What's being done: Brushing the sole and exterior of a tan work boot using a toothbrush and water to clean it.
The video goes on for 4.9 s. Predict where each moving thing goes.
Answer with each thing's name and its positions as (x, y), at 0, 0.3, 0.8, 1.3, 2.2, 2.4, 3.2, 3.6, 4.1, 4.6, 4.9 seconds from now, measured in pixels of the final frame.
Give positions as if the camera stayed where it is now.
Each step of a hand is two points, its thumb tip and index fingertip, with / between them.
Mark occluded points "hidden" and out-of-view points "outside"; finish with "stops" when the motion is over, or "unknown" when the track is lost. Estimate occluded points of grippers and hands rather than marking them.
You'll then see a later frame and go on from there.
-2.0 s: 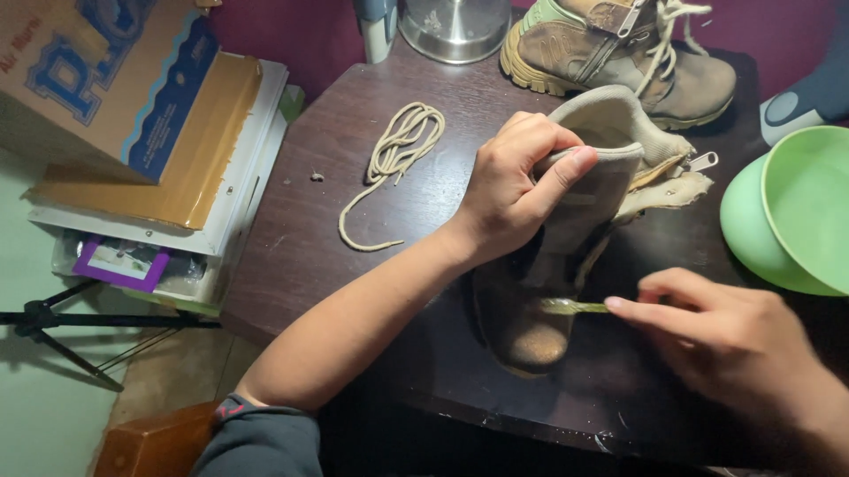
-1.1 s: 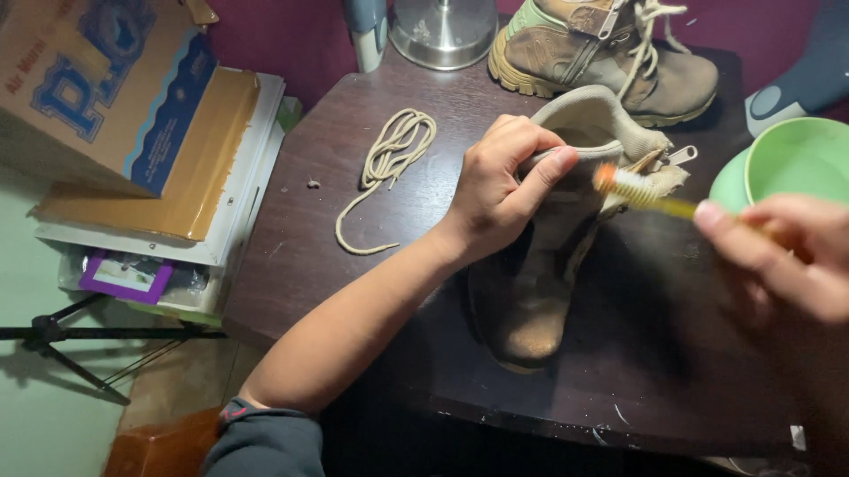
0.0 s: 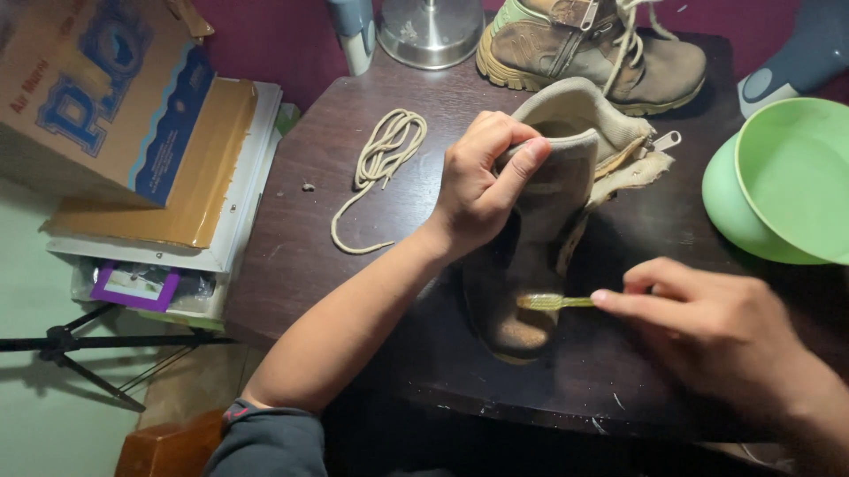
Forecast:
unlaced tan work boot: (547, 221) (547, 223) (546, 225) (541, 231) (534, 236) stops
yellow toothbrush: (592, 302) (664, 194) (688, 205) (661, 247) (648, 253) (645, 255) (625, 287) (664, 192) (647, 226) (631, 226) (632, 290)
left hand: (540, 145)/(536, 157) (538, 159)/(534, 172) (529, 157)/(527, 176) (530, 156)/(527, 176) (544, 164)/(540, 174) (543, 167)/(540, 175) (542, 166)/(538, 176) (528, 163)/(530, 177) (522, 169)/(525, 187) stops
right hand: (633, 313)/(597, 301) (690, 206)/(678, 195) (700, 223)/(707, 203) (714, 281)/(677, 257) unknown

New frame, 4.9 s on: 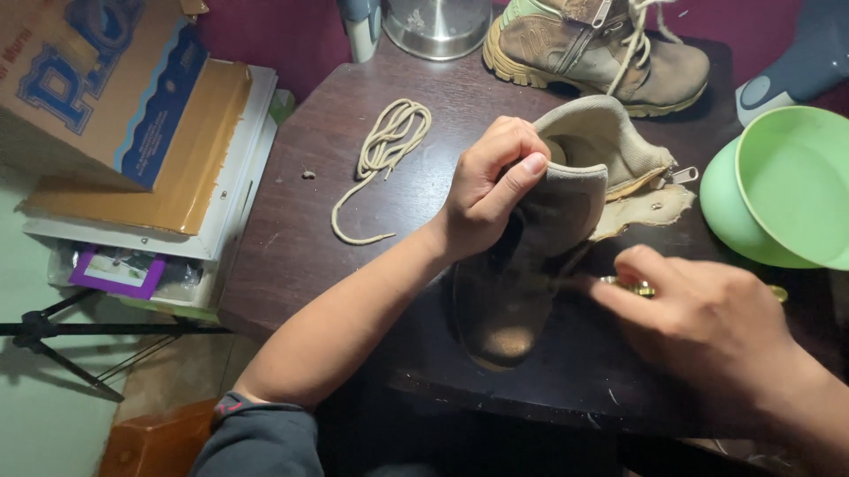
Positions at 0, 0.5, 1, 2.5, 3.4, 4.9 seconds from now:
unlaced tan work boot: (544, 232) (543, 232) (546, 229) (563, 220) stops
yellow toothbrush: (637, 286) (628, 272) (570, 346) (577, 296) (593, 326) (595, 341)
left hand: (539, 157)/(540, 178) (540, 156)/(543, 174) (546, 157)/(547, 169) (562, 201)/(533, 113) (566, 202)/(544, 107) (538, 191)/(538, 111)
right hand: (637, 292)/(603, 289) (628, 292)/(589, 273) (622, 358)/(574, 338) (643, 331)/(588, 297) (647, 379)/(585, 337) (624, 367)/(602, 343)

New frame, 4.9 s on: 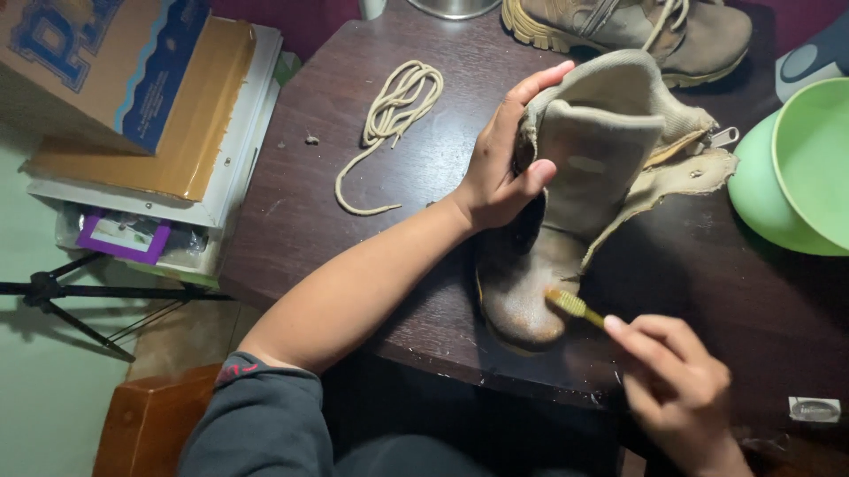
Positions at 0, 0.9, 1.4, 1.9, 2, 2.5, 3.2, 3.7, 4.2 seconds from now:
unlaced tan work boot: (581, 199) (565, 202) (539, 172) (542, 173) (543, 171) (549, 167) (536, 184) (549, 202) (556, 202)
yellow toothbrush: (602, 322) (565, 364) (581, 305) (672, 193) (667, 175) (580, 255) (629, 164) (710, 148) (591, 218)
left hand: (554, 161)/(558, 72) (500, 135)/(539, 90) (458, 109)/(476, 104) (476, 107)/(491, 72) (476, 107)/(488, 88) (483, 98)/(500, 65) (483, 140)/(472, 124) (500, 69)/(514, 100) (521, 87)/(513, 126)
right hand: (631, 350)/(610, 324) (591, 377)/(569, 364) (594, 322)/(587, 309) (680, 211)/(688, 192) (665, 195)/(667, 174) (621, 266)/(598, 248) (640, 180)/(636, 162) (712, 162)/(716, 141) (615, 232)/(595, 226)

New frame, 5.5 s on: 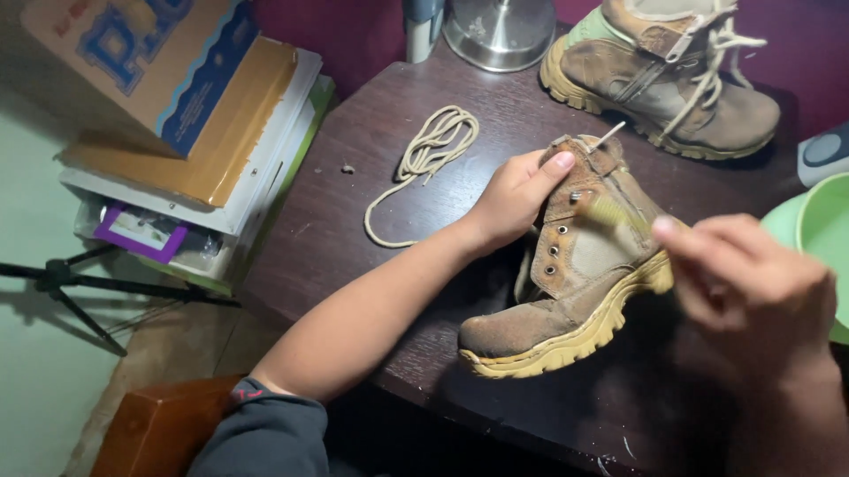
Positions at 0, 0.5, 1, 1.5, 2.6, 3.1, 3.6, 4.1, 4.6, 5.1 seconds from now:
yellow toothbrush: (653, 233) (718, 222) (586, 342) (664, 258) (700, 269) (634, 300) (694, 265) (762, 238) (677, 281) (668, 256)
left hand: (569, 156)/(573, 186) (571, 158)/(568, 189) (574, 161)/(585, 183) (575, 162)/(575, 189) (580, 172)/(567, 203) (581, 173)/(572, 203) (579, 171)/(574, 198) (587, 178)/(576, 207) (585, 180)/(565, 208) (584, 177)/(568, 206)
right hand: (672, 249)/(661, 227) (720, 251)/(722, 228) (628, 355)/(594, 332) (683, 267)/(677, 256) (709, 294)/(696, 268) (631, 306)/(635, 295) (681, 265)/(685, 271) (767, 231)/(768, 270) (663, 280)/(682, 295) (640, 234)/(662, 254)

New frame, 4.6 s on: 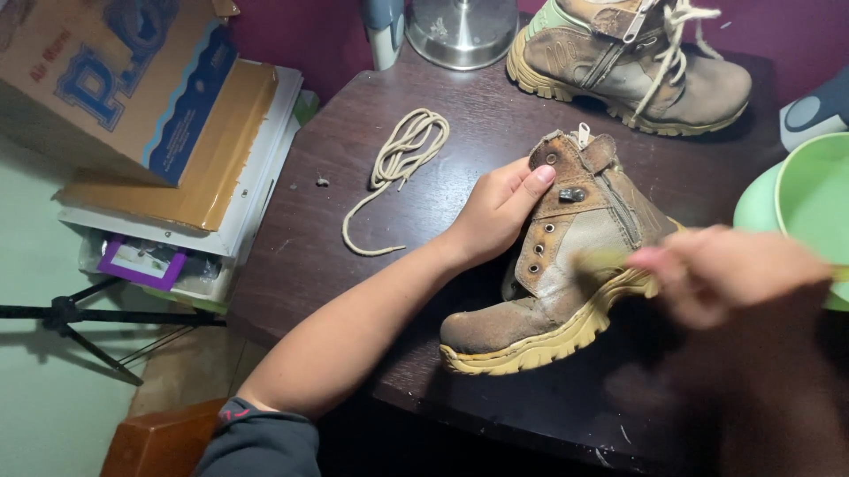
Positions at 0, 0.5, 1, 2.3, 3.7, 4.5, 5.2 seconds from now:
yellow toothbrush: (657, 261) (637, 238) (697, 186) (654, 246) (619, 265) (625, 260) (650, 237)
right hand: (641, 262)/(664, 275) (606, 220)/(632, 237) (671, 180)/(705, 191) (584, 258)/(633, 259) (549, 270)/(596, 280) (548, 271)/(596, 277) (567, 246)/(622, 258)

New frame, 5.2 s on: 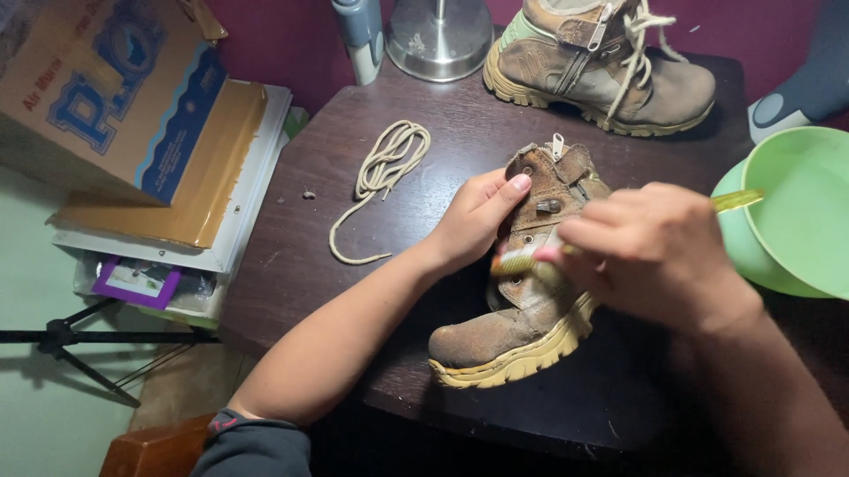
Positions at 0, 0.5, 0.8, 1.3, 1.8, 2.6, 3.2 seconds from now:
yellow toothbrush: (613, 236) (709, 155) (636, 213) (692, 179) (635, 261) (686, 206) (609, 291)
right hand: (536, 249)/(589, 258) (679, 146)/(707, 160) (568, 217)/(616, 231) (632, 180)/(660, 185) (583, 270)/(620, 271) (620, 209)/(643, 214) (551, 313)/(597, 298)

